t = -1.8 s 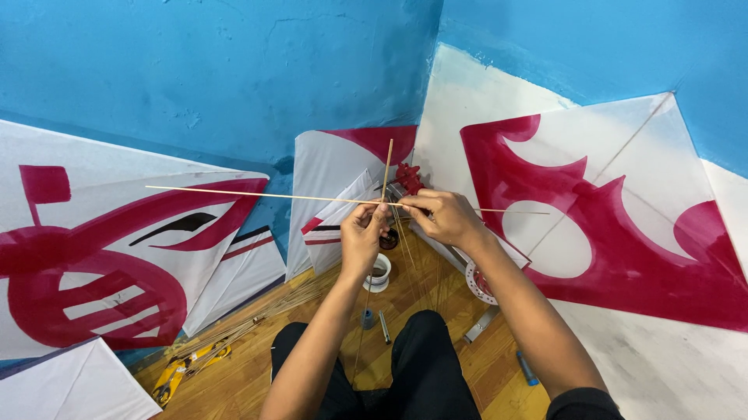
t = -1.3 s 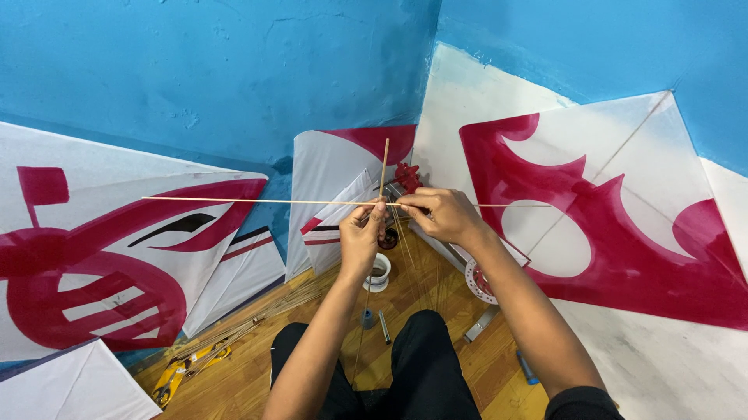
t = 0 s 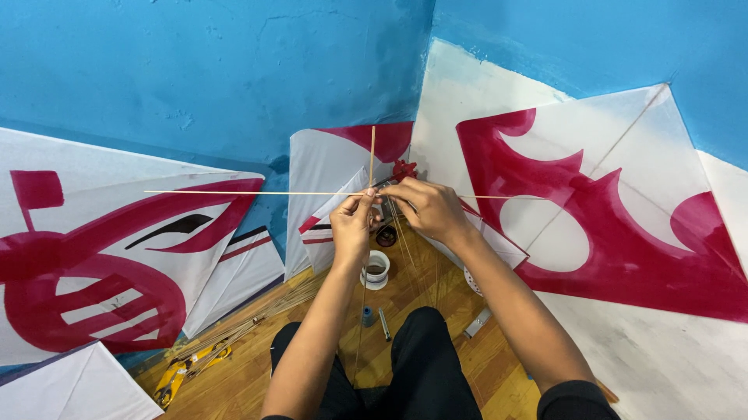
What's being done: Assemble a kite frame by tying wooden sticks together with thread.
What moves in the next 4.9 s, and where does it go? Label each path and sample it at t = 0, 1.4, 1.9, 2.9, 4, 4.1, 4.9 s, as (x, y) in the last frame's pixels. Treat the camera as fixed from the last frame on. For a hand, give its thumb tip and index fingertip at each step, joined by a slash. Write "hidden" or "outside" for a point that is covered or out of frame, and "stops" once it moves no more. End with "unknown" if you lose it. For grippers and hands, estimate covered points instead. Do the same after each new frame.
crossed wooden stick kite frame: (370, 194) (364, 160) (354, 129) (346, 148) stops
left hand: (372, 189)/(377, 193) (365, 155)/(371, 155) (357, 126)/(362, 128) (347, 144)/(348, 148) stops
right hand: (393, 197)/(385, 191) (391, 199)/(384, 191) (371, 200)/(365, 187) (350, 189)/(348, 186) stops

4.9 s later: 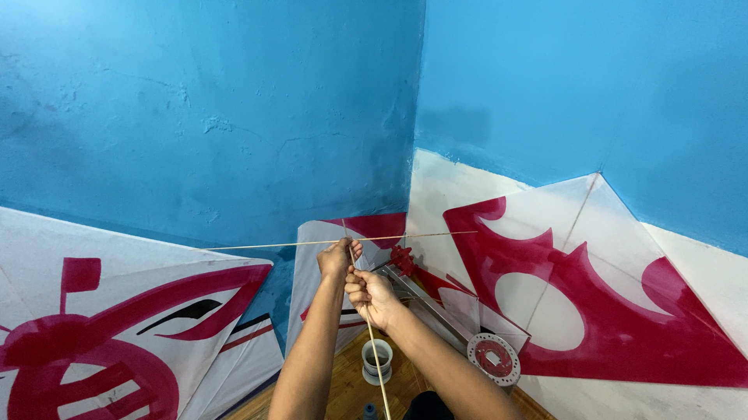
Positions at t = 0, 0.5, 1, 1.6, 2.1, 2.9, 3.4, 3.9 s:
crossed wooden stick kite frame: (348, 240) (347, 212) (366, 231) (367, 261) (366, 266) (364, 266) (365, 269) (351, 236)
left hand: (351, 237)/(351, 241) (349, 209)/(351, 214) (369, 227)/(372, 228) (369, 260)/(372, 259) (367, 263)/(370, 260) (368, 261)/(370, 259) (370, 265)/(371, 262) (355, 232)/(358, 232)
right hand: (351, 272)/(351, 267) (352, 262)/(347, 261) (391, 248)/(390, 245) (384, 259)/(377, 258) (381, 262)/(375, 261) (381, 263)/(376, 263) (380, 266)/(376, 263) (386, 272)/(383, 268)

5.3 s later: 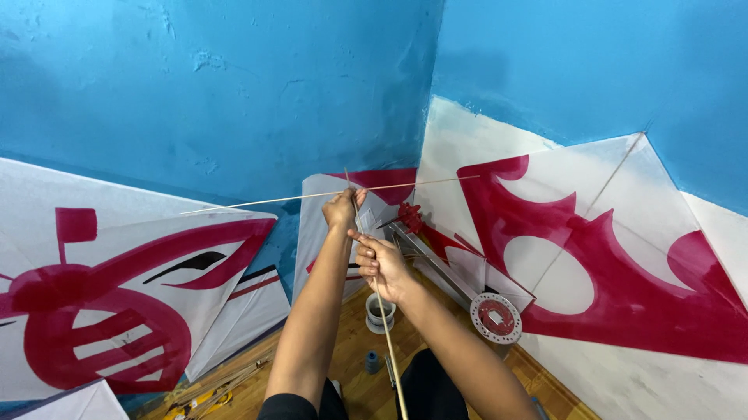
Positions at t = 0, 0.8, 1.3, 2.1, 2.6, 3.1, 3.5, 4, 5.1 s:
crossed wooden stick kite frame: (352, 191) (355, 194) (357, 194) (357, 193) (357, 193) (358, 194) (352, 178) (360, 188) (383, 245)
left hand: (354, 188)/(356, 190) (367, 185)/(369, 189) (370, 185)/(370, 192) (367, 187)/(369, 192) (368, 186)/(369, 191) (367, 187)/(368, 191) (352, 175)/(354, 179) (363, 183)/(366, 181) (384, 246)/(389, 239)
right hand: (360, 239)/(348, 232) (360, 234)/(346, 226) (362, 234)/(347, 226) (362, 234)/(348, 226) (362, 234)/(347, 224) (364, 236)/(348, 227) (360, 237)/(346, 231) (352, 273)/(346, 269) (397, 244)/(390, 242)

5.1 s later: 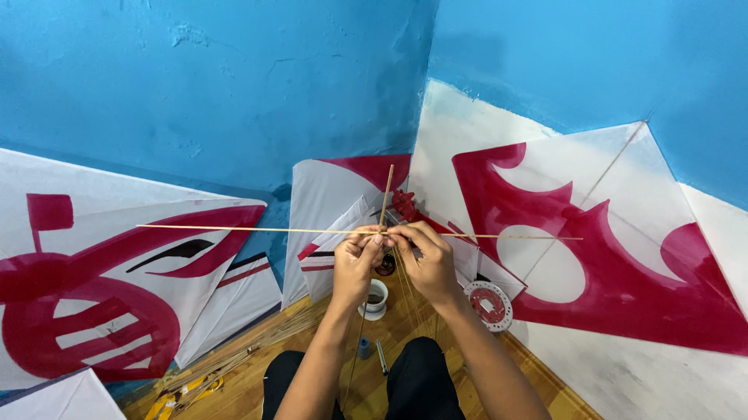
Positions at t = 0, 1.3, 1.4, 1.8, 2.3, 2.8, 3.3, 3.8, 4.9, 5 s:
crossed wooden stick kite frame: (380, 233) (375, 233) (372, 232) (341, 223) (310, 272) (309, 303) (311, 304) (322, 277) stops
large blue thread spool: (363, 348) (363, 348) (363, 348) (363, 348) (363, 348) (365, 351) (353, 332) (345, 292) stops
left hand: (381, 234)/(386, 227) (378, 232)/(380, 233) (373, 228)/(375, 231) (342, 222)/(341, 224) (310, 274)/(312, 273) (310, 302)/(312, 303) (310, 304)/(313, 303) (322, 276)/(323, 277) stops
right hand: (394, 232)/(388, 230) (397, 239)/(389, 230) (402, 239)/(398, 225) (429, 260)/(425, 251) (407, 329)/(402, 329) (370, 368)/(366, 353) (366, 339)/(366, 328) (357, 298)/(352, 300) (341, 302)/(341, 280) (342, 302)/(344, 285)

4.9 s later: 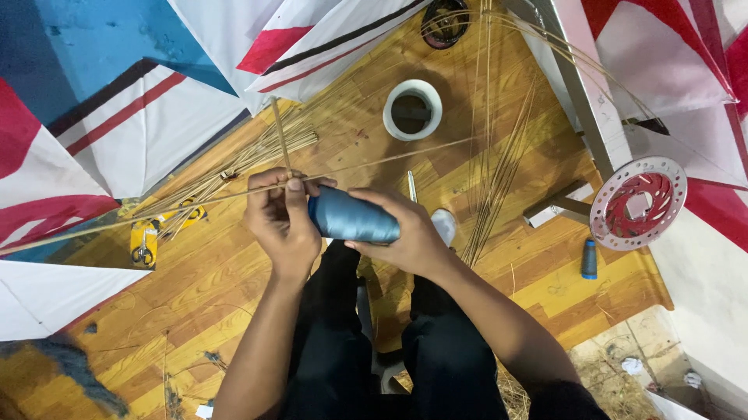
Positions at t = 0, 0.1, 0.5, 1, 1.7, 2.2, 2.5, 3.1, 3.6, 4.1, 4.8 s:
crossed wooden stick kite frame: (291, 181) (296, 182) (280, 172) (288, 166) (319, 167) (300, 156) (303, 175) (306, 175) (248, 349) hidden outside
large blue thread spool: (354, 218) (356, 217) (349, 210) (355, 204) (367, 199) (391, 183) stops
left hand: (290, 179)/(296, 179) (295, 181)/(298, 180) (280, 170)/(284, 169) (286, 162)/(293, 164) (316, 164)/(322, 165) (302, 156)/(305, 153) (306, 173)/(308, 172) (307, 176)/(310, 177) (279, 349)/(270, 354) unknown
right hand: (351, 245)/(350, 190) (353, 246)/(358, 192) (391, 235)/(393, 211) (372, 239)/(386, 186) (394, 218)/(382, 233) (389, 196)/(391, 199) (389, 200)/(391, 196) (392, 212)/(402, 221) (461, 354)/(442, 345) outside unknown

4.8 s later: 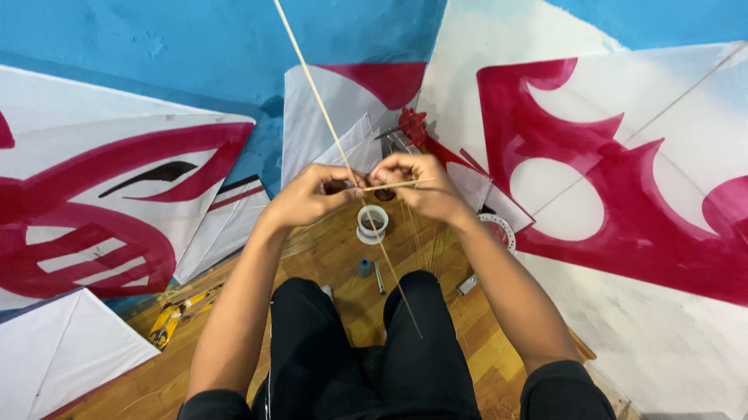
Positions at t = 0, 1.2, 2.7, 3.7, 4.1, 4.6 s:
crossed wooden stick kite frame: (359, 191) (360, 180) (361, 179) (371, 182) (358, 182) (356, 177)
left hand: (364, 196)/(365, 199) (368, 182)/(371, 185) (365, 185)/(369, 185) (375, 188)/(377, 190) (363, 188)/(365, 189) (361, 182)/(365, 184)
right hand: (377, 174)/(369, 176) (402, 164)/(394, 167) (487, 163)/(473, 159) (379, 193)/(374, 193) (435, 160)/(434, 159) (473, 184)/(487, 160)

